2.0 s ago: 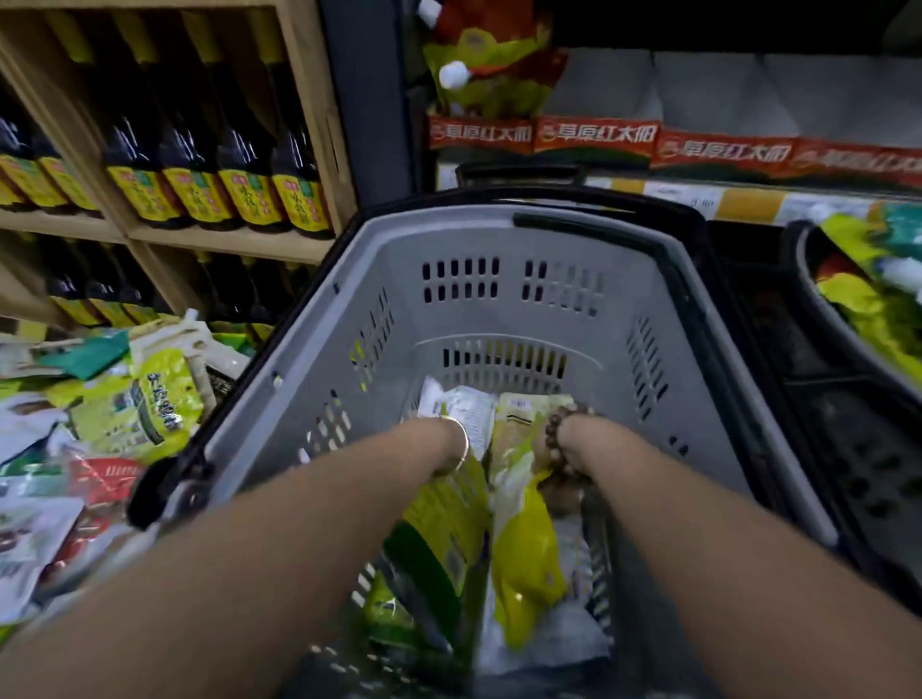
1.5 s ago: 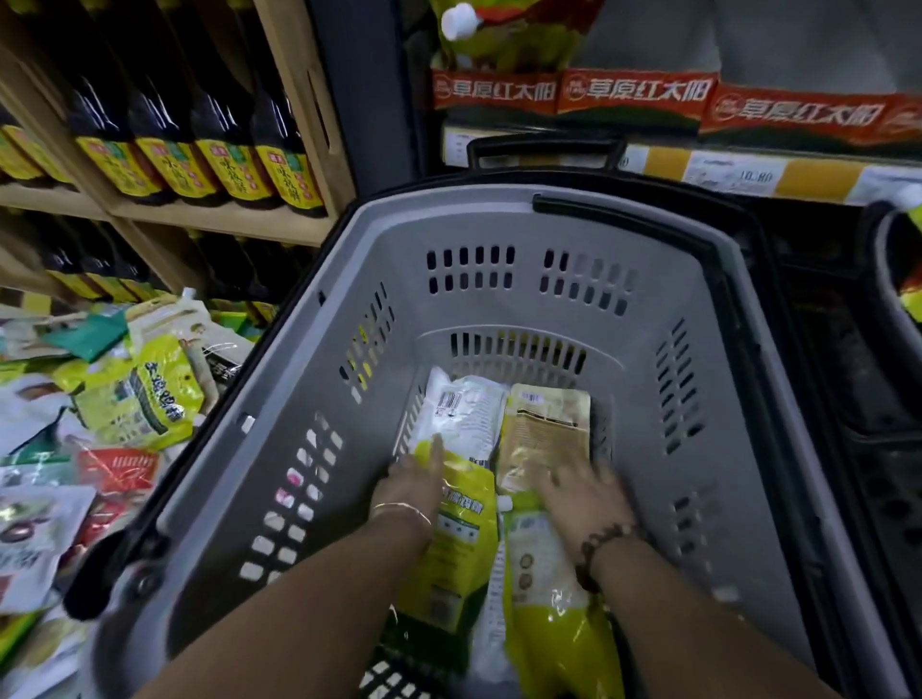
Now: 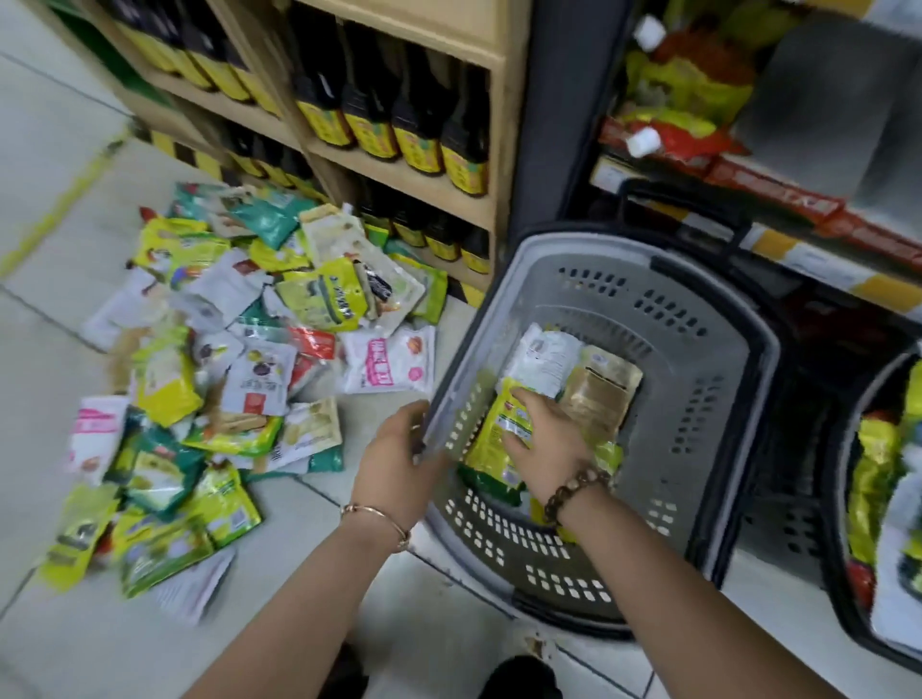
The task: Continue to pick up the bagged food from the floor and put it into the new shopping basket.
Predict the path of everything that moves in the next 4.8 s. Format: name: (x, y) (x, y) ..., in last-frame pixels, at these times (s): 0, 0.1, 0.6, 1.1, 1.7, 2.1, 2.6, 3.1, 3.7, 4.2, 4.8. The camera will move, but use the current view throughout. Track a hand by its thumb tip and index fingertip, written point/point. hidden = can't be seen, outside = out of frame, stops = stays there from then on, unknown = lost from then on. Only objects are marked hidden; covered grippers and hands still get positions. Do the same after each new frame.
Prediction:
white mushroom seasoning pouch: (259, 378) (259, 378) (259, 378) (259, 378) (259, 378) (271, 383) (238, 363) (259, 307) (506, 363) (550, 389) (541, 365)
yellow chicken bouillon pouch: (326, 297) (326, 297) (326, 297) (326, 297) (314, 300) (318, 302) (325, 302) (386, 293) (642, 384) (628, 400) (606, 387)
left hand: (437, 445)/(421, 398) (393, 429)/(376, 389) (238, 401)/(237, 382) (236, 389)/(227, 384) (263, 371)/(225, 378) (269, 372)/(258, 385) (227, 346)/(217, 360) (252, 285)/(233, 298) (488, 336)/(491, 326) (535, 380)/(533, 372) (523, 354)/(520, 348)
right hand: (496, 423)/(501, 376) (454, 407)/(457, 363) (312, 357)/(319, 342) (312, 315)/(317, 305) (312, 297)/(322, 273) (318, 297)/(331, 286) (327, 291)/(350, 278) (392, 267)/(413, 265) (655, 367)/(673, 367) (638, 389)/(659, 391) (624, 391)/(651, 381)

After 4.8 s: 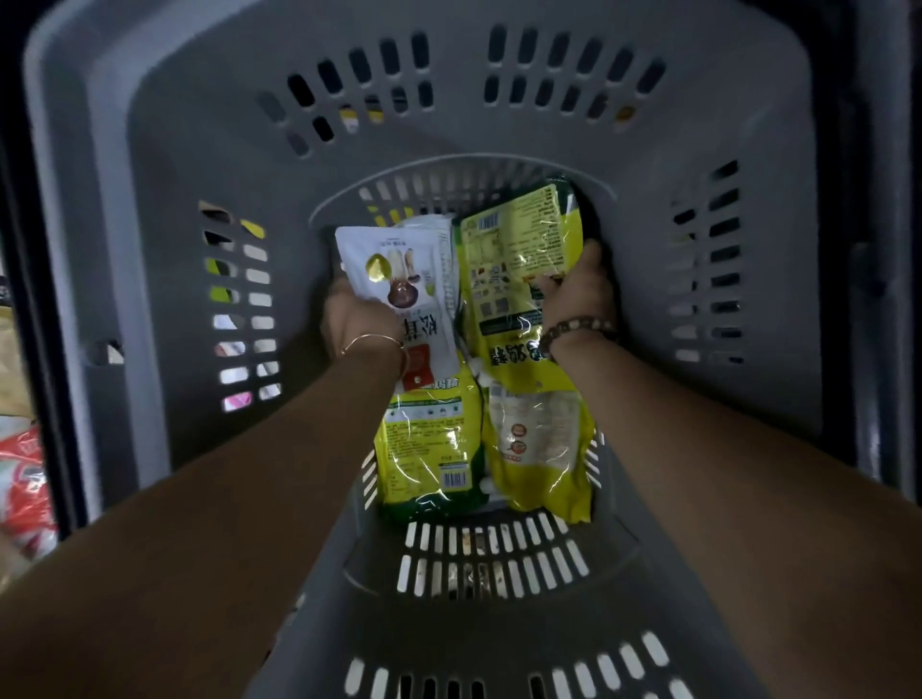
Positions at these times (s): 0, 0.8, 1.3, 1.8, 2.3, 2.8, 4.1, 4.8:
beige and white seasoning pouch: (115, 565) (115, 565) (115, 565) (115, 565) (115, 565) (115, 565) (137, 500) (93, 518)
white and pink starch bag: (155, 410) (155, 410) (155, 410) (155, 410) (155, 410) (155, 410) (171, 406) (193, 459)
left hand: (359, 301)/(354, 288) (419, 320)/(405, 254) (417, 324)/(415, 275) (210, 315)/(187, 216) outside (3, 626)/outside (121, 513)/(124, 513) (83, 522)/(84, 525)
right hand: (550, 276)/(585, 236) (501, 339)/(520, 251) (497, 329)/(512, 256) (339, 283)/(335, 176) outside (108, 515)/(128, 475) (170, 397)/(187, 329) (202, 428)/(226, 416)

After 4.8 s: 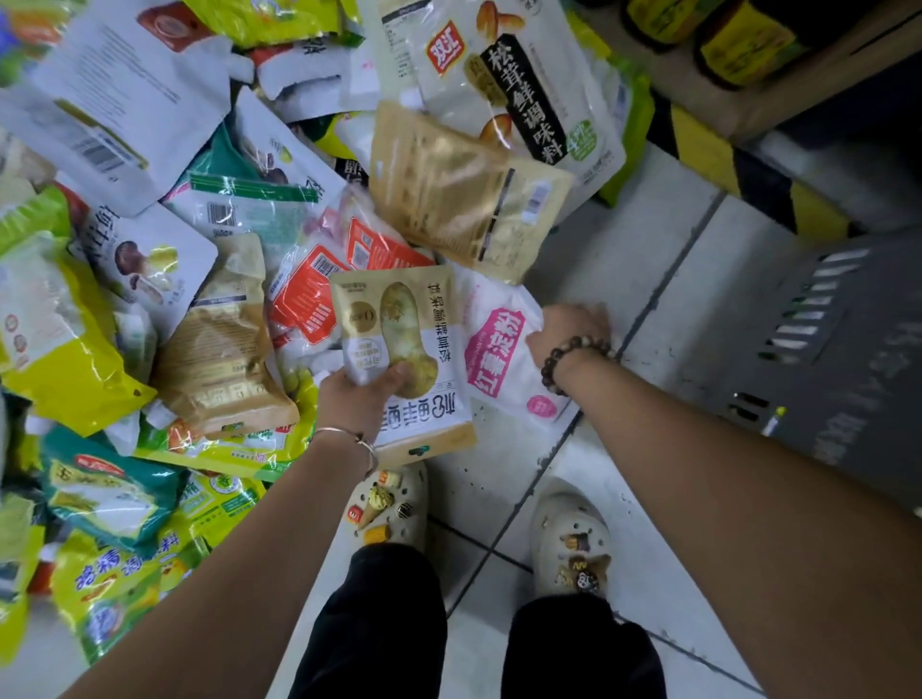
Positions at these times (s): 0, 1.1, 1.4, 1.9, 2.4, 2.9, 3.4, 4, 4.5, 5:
beige and white seasoning pouch: (403, 360) hidden outside outside (805, 497) (810, 484) (814, 492) stops
white and pink starch bag: (501, 350) hidden hidden outside outside outside outside stops

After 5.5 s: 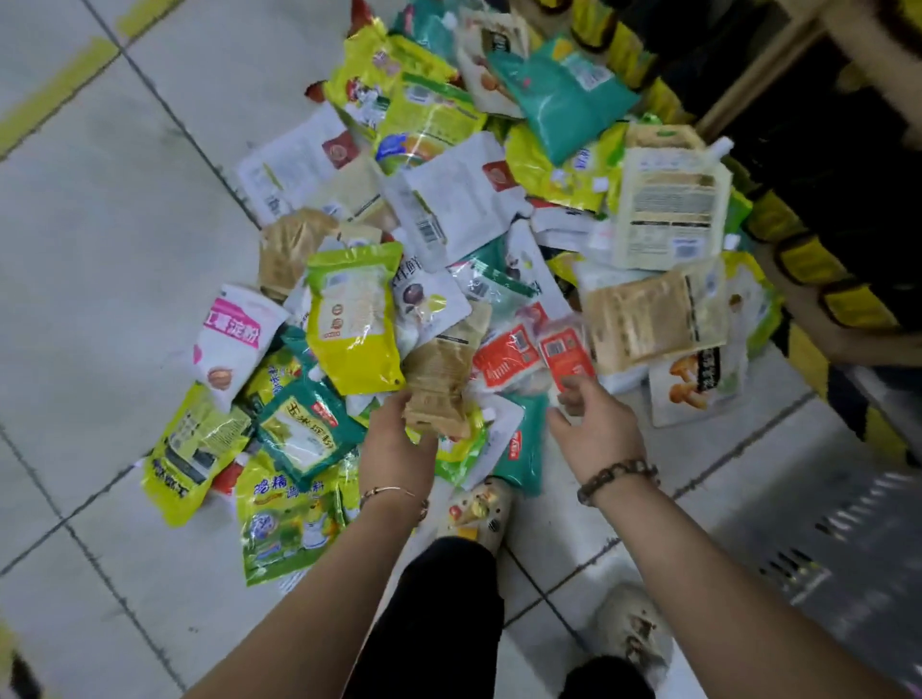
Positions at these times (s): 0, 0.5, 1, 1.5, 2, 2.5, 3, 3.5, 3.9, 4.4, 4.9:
green and yellow spouted pouch: (354, 317) (357, 312) (362, 310) (367, 333) (445, 355) (797, 489) outside outside outside outside outside
gold-brown seasoning pouch: (442, 375) (442, 375) (444, 374) (484, 385) (592, 409) outside outside outside outside outside outside
left hand: (430, 423)/(408, 388) (369, 338)/(324, 321) (376, 301)/(301, 300) (365, 305)/(348, 321) (446, 336)/(440, 329) (785, 464)/(796, 452) outside outside outside/(918, 687) (843, 665)/(853, 652) (873, 696)/outside
right hand: (548, 405)/(557, 380) (456, 378)/(483, 375) (435, 349)/(462, 371) (476, 372)/(513, 371) (592, 397)/(620, 383) outside outside outside outside outside outside

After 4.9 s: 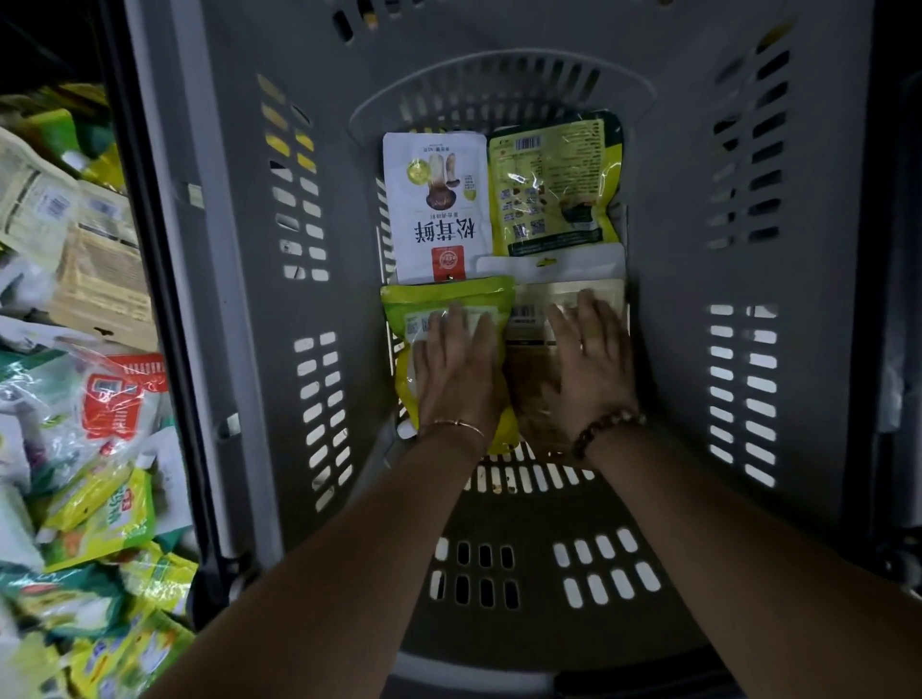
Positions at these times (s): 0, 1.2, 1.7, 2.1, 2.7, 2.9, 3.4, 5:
white and green corn starch bag: (14, 530) (14, 530) (14, 530) (14, 530) (14, 530) (14, 530) outside (107, 406)
left hand: (493, 372)/(480, 303) (425, 375)/(420, 319) outside outside (9, 567)/outside (30, 532)/outside outside outside/(2, 457)
right hand: (548, 380)/(555, 297) (486, 346)/(505, 275) outside outside (19, 490)/(23, 458) (25, 465)/(26, 444) (38, 459)/(53, 443) (82, 387)/(75, 379)

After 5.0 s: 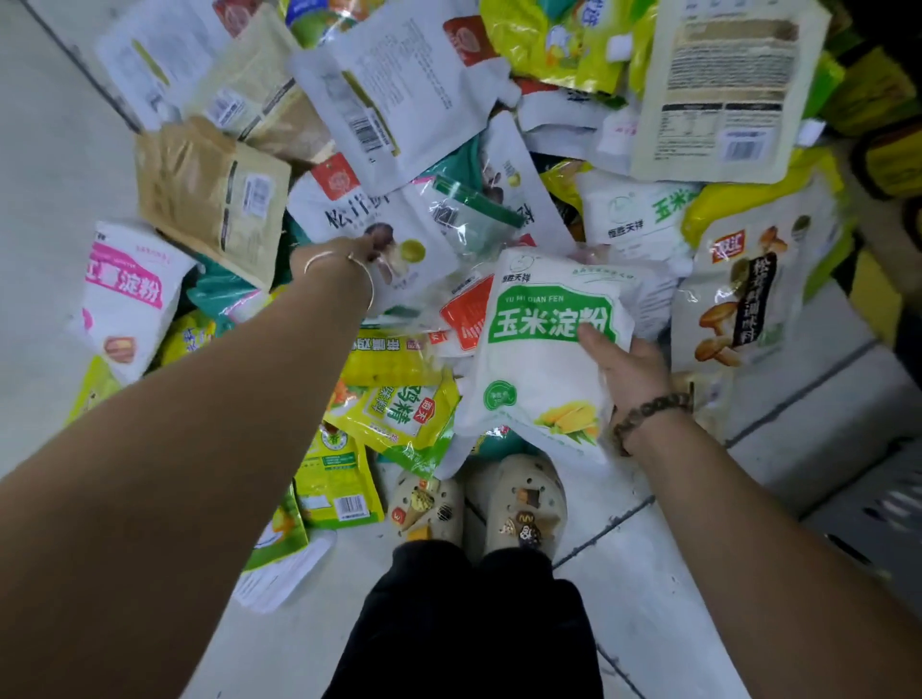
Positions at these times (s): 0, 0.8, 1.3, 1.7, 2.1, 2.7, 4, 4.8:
white and green corn starch bag: (550, 350) (794, 500) outside outside outside outside outside outside
white mushroom seasoning pouch: (375, 233) (564, 356) outside outside outside outside outside hidden
left hand: (381, 235)/(356, 248) (545, 388)/(543, 399) outside unknown
right hand: (579, 330)/(584, 317) (886, 507)/(872, 512) unknown

